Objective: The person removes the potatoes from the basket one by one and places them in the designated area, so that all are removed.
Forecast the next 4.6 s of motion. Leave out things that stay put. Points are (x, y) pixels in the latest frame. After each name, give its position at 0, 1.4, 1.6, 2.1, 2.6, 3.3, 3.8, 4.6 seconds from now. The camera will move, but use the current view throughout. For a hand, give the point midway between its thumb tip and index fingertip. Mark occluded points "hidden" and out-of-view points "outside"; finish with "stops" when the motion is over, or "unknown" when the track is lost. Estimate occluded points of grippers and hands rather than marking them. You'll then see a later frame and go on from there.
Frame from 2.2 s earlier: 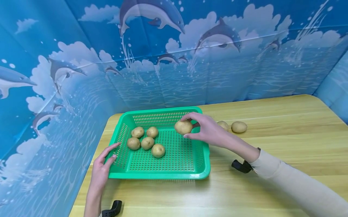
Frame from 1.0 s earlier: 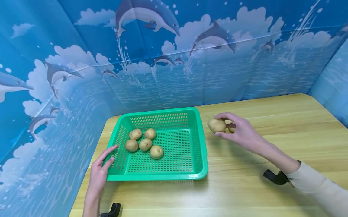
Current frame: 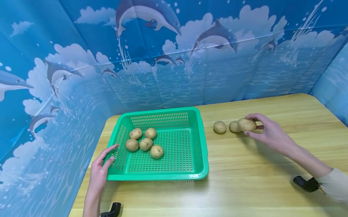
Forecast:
right hand: (250, 127) (255, 123) (254, 123) (253, 124) (251, 124) (247, 120) (230, 126) (205, 136)

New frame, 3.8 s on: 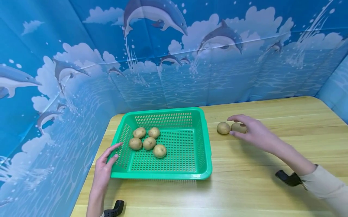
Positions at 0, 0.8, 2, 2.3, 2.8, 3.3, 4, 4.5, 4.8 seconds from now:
right hand: (234, 126) (209, 136) (169, 153) (168, 153) (166, 152) (168, 157) (171, 158) (168, 153) (167, 152)

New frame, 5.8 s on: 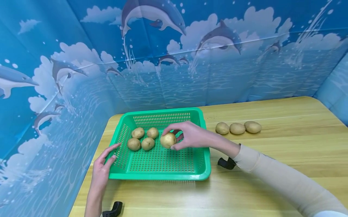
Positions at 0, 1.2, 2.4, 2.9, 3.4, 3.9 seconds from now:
round yellowish potato: (168, 140) (192, 129) (225, 126) (239, 126) (251, 124) (262, 122)
right hand: (172, 143) (196, 131) (230, 128) (244, 128) (257, 126) (266, 124)

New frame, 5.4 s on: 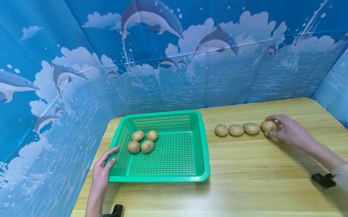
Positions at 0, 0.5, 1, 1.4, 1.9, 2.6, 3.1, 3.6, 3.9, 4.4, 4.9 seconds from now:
right hand: (270, 127) (272, 124) (270, 124) (268, 125) (270, 123) (249, 125) (230, 128) (214, 130) (204, 132) (189, 134) (174, 131)

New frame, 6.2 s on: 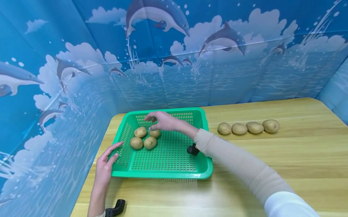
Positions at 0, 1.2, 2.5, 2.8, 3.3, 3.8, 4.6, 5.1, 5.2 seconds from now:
round tan potato: (155, 133) (154, 133) (148, 124) (147, 118) (146, 119) (150, 115) (171, 120) (191, 128) (194, 128)
right hand: (152, 125) (159, 136) (150, 125) (149, 119) (147, 120) (151, 117) (172, 123) (192, 131) (195, 131)

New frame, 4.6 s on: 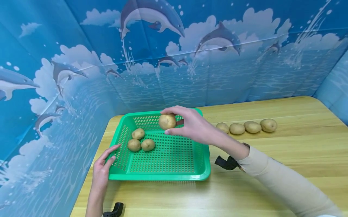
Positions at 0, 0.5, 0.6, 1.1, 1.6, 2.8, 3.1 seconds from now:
round tan potato: (167, 121) (187, 129) (191, 129) (207, 131) (216, 135) (226, 141) (227, 141)
right hand: (168, 124) (188, 131) (192, 131) (209, 132) (218, 135) (228, 143) (229, 141)

